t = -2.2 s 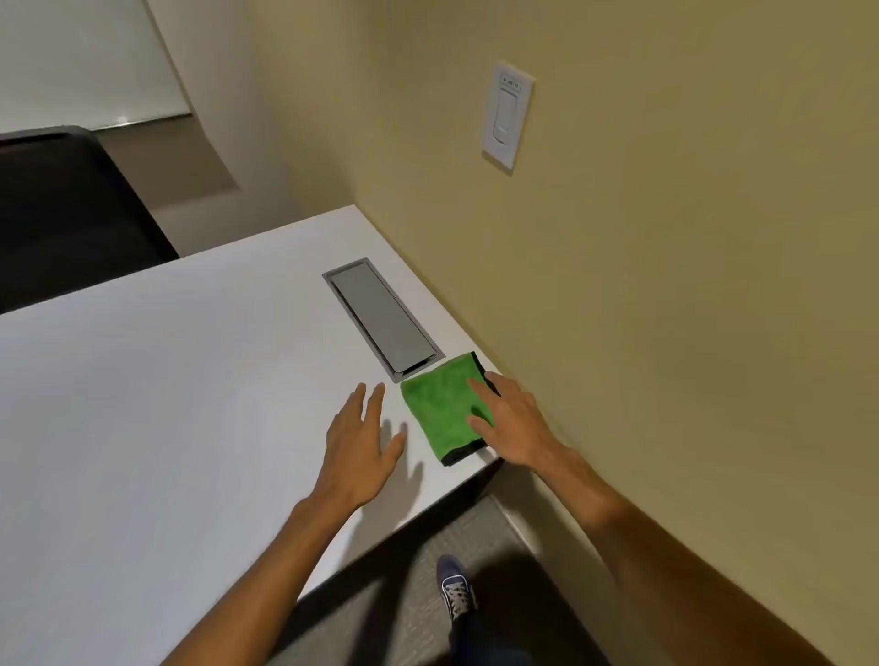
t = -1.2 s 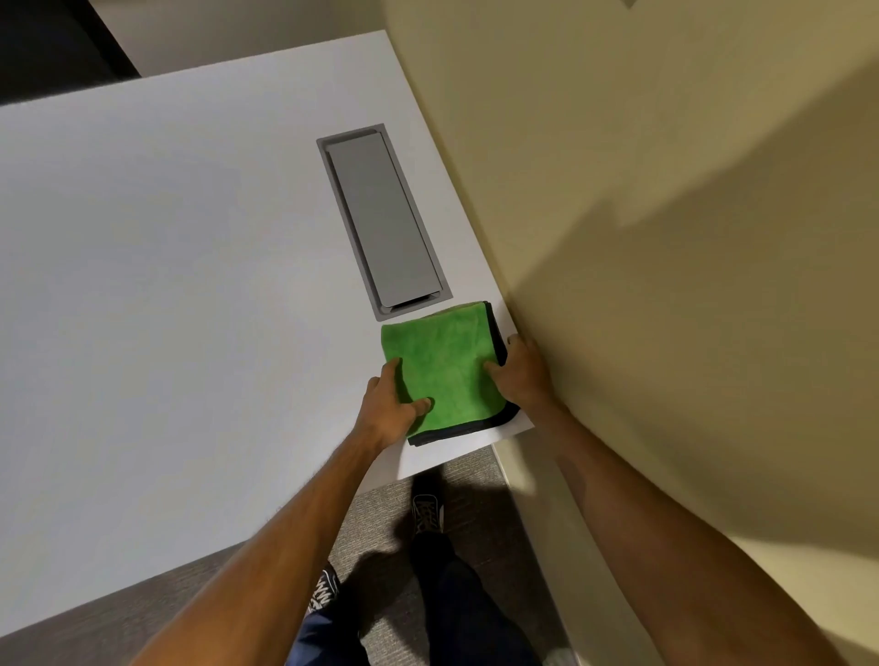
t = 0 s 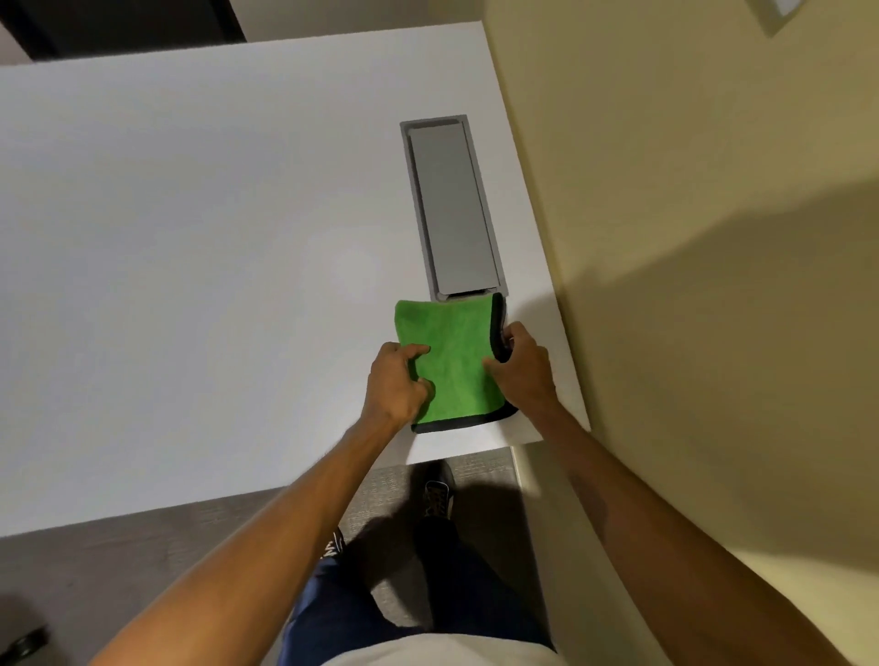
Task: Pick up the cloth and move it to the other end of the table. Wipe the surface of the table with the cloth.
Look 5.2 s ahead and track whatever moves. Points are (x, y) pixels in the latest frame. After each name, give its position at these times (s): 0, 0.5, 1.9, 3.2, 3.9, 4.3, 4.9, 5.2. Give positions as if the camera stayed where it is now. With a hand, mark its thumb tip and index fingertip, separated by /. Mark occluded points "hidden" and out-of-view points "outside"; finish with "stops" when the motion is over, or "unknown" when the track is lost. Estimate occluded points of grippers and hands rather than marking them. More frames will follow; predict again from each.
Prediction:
green cloth with black trim: (455, 361) (305, 388) outside outside outside outside outside outside
left hand: (423, 389)/(422, 351) (281, 432)/(262, 393) outside outside outside outside outside outside
right hand: (487, 360)/(499, 345) (346, 398)/(319, 359) outside outside outside outside outside outside

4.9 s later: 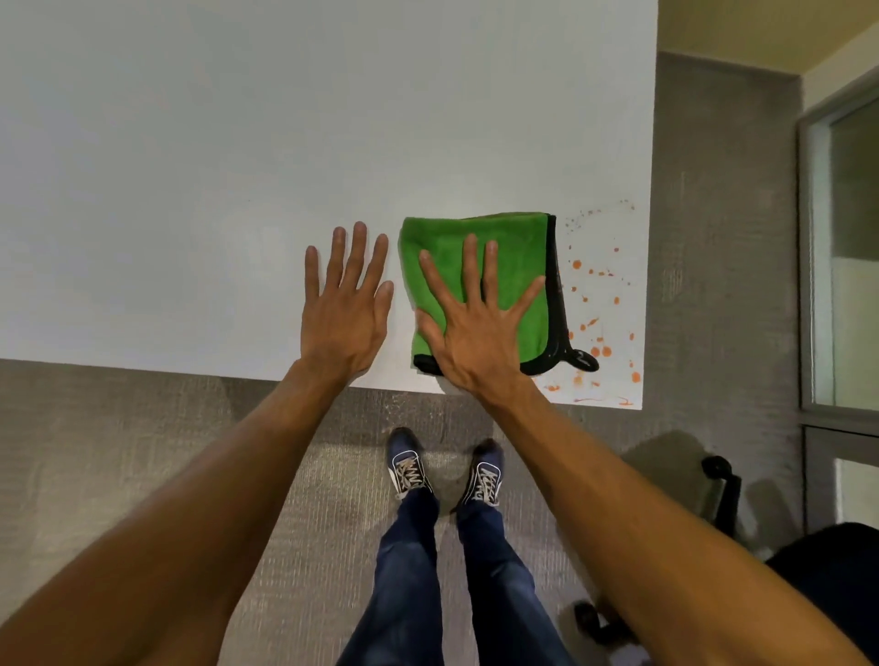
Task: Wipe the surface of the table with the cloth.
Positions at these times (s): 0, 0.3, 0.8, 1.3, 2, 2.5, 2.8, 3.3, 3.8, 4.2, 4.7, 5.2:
green cloth with black trim: (482, 291) (501, 246) (482, 305) (515, 236) (507, 225) (483, 304) (502, 222) (517, 332) (545, 245) (566, 242) (613, 237) (567, 344)
left hand: (383, 281)/(373, 235) (386, 277)/(374, 227) (381, 278)/(375, 230) (383, 280)/(374, 231) (381, 279)/(373, 231) (378, 282)/(372, 234) (378, 281)/(369, 232) (380, 283)/(369, 235) (439, 246)/(423, 199) (437, 249)/(422, 203) (438, 249)/(425, 203) (451, 254)/(424, 204)
right hand: (419, 306)/(433, 254) (446, 253)/(455, 207) (429, 340)/(428, 286) (466, 254)/(469, 207) (453, 233)/(462, 188) (437, 347)/(430, 299) (449, 231)/(454, 187) (467, 377)/(460, 329) (490, 251)/(499, 204) (510, 230)/(532, 181) (583, 218)/(618, 177) (523, 338)/(550, 289)

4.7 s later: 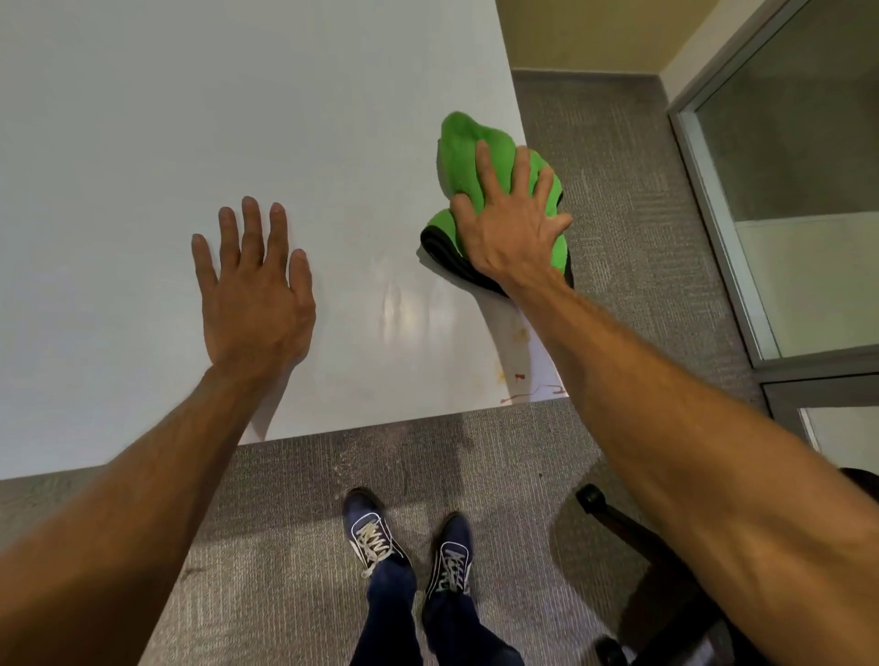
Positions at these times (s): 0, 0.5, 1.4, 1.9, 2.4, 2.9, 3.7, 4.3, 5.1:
green cloth with black trim: (500, 210) (475, 336) (497, 326) (417, 295) (434, 245) (483, 248) (429, 282) (417, 252) (437, 345)
left hand: (294, 255)/(267, 205) (311, 258)/(267, 207) (302, 277)/(276, 228) (282, 278)/(253, 235) (297, 277)/(269, 228) (293, 277)/(267, 229) (294, 279)/(268, 230) stops
right hand: (460, 193)/(487, 145) (421, 340)/(440, 277) (451, 343)/(451, 277) (371, 317)/(362, 258) (388, 248)/(388, 199) (445, 252)/(436, 204) (389, 304)/(383, 251) (362, 250)/(370, 212) (389, 356)/(397, 297)

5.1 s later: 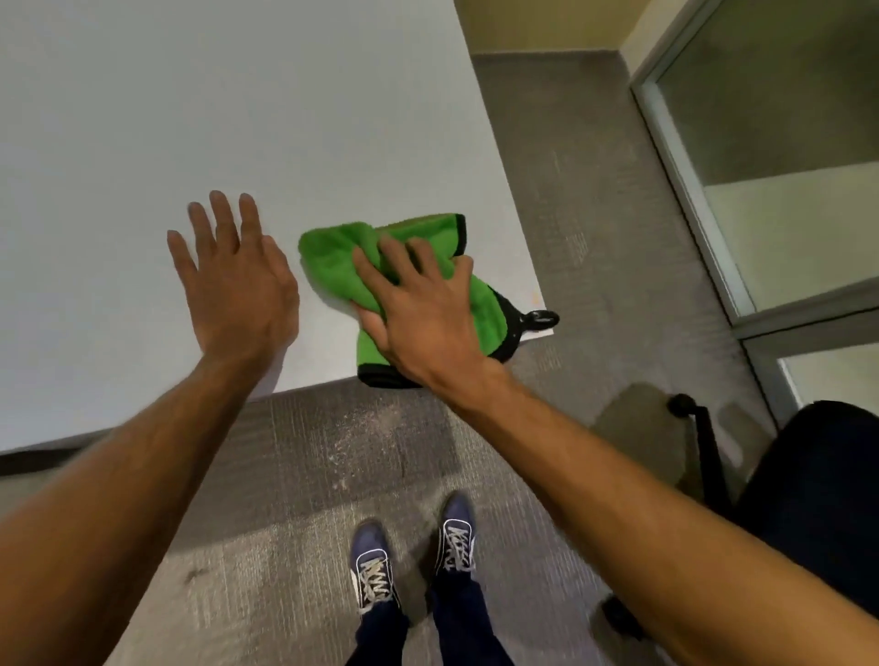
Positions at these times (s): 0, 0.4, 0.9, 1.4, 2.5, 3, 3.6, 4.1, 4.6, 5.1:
green cloth with black trim: (412, 295) (531, 267) (535, 306) (492, 292) (488, 242) (527, 293) (358, 415) (336, 394) (504, 341) (362, 383)
left hand: (264, 240)/(237, 200) (352, 266)/(309, 219) (354, 265)/(310, 221) (341, 268)/(310, 221) (338, 264)/(305, 224) (416, 297)/(431, 254) (440, 314)/(477, 275) (434, 302)/(478, 272) (429, 294)/(475, 270) (432, 292)/(476, 269)
right hand: (366, 308)/(368, 252) (492, 251)/(507, 217) (515, 294)/(532, 258) (446, 277)/(463, 242) (447, 219)/(455, 195) (512, 250)/(521, 244) (389, 416)/(388, 397) (339, 379)/(398, 382) (514, 333)/(558, 345) (360, 370)/(418, 366)

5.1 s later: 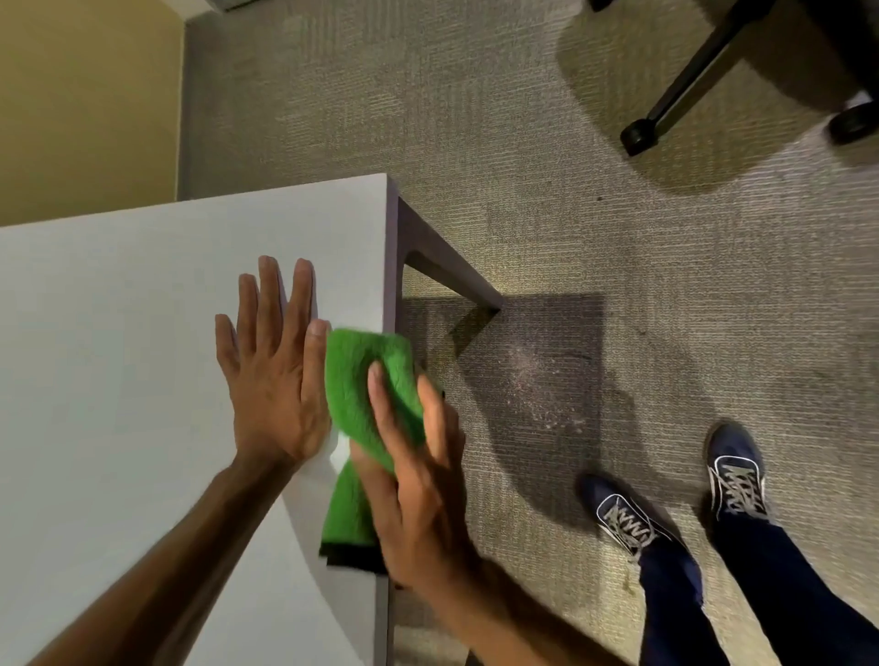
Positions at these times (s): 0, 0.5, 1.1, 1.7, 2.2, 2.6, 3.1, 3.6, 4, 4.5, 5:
green cloth with black trim: (375, 448) (379, 297) (380, 308) (387, 531) (381, 267) (369, 386) (365, 353) (378, 348) (390, 438) (382, 252) (413, 155)
right hand: (358, 446)/(377, 370) (366, 298)/(394, 233) (353, 303)/(373, 231) (360, 512)/(365, 453) (353, 263)/(373, 190) (352, 387)/(374, 316) (348, 344)/(364, 271) (343, 346)/(364, 273) (345, 439)/(350, 357) (356, 241)/(357, 175) (382, 129)/(369, 95)

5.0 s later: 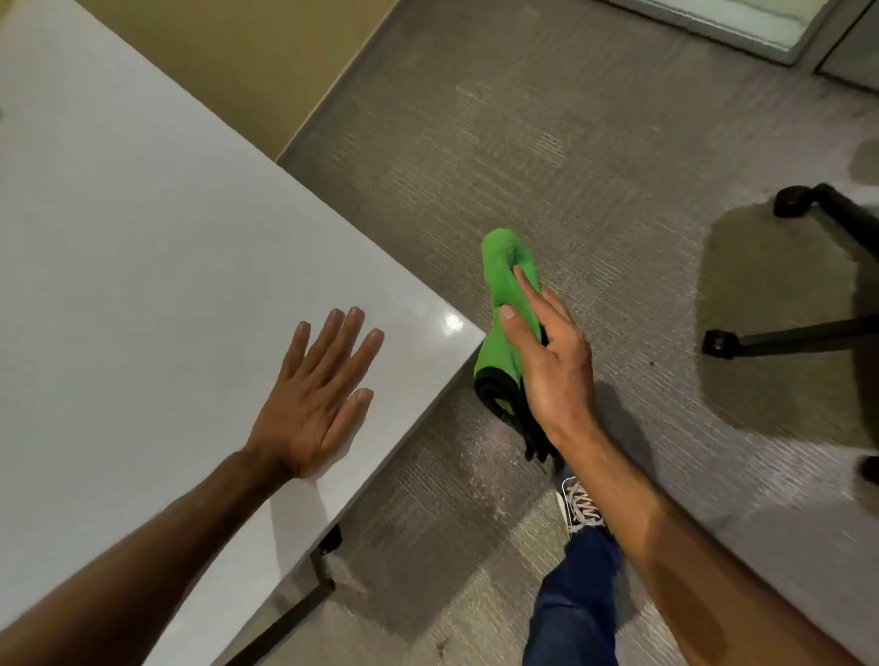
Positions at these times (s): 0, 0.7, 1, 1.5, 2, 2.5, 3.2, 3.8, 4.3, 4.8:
green cloth with black trim: (512, 339) (523, 308) (527, 329) (374, 236) (510, 317) (390, 249) (404, 256) (500, 323) (363, 230) (437, 293)
left hand: (365, 384)/(373, 329) (418, 323)/(365, 296) (409, 324)/(365, 298) (390, 331)/(361, 299) (389, 337)/(361, 301) (389, 337)/(361, 301) (391, 338)/(360, 302) (391, 338)/(359, 302) (387, 334)/(346, 305) (323, 397)/(286, 372)
right hand: (504, 311)/(516, 270) (507, 287)/(497, 258) (510, 316)/(486, 287) (357, 222)/(349, 206) (487, 320)/(463, 288) (374, 237)/(367, 225) (383, 247)/(375, 232) (476, 322)/(462, 291) (321, 238)/(303, 206) (399, 323)/(372, 287)

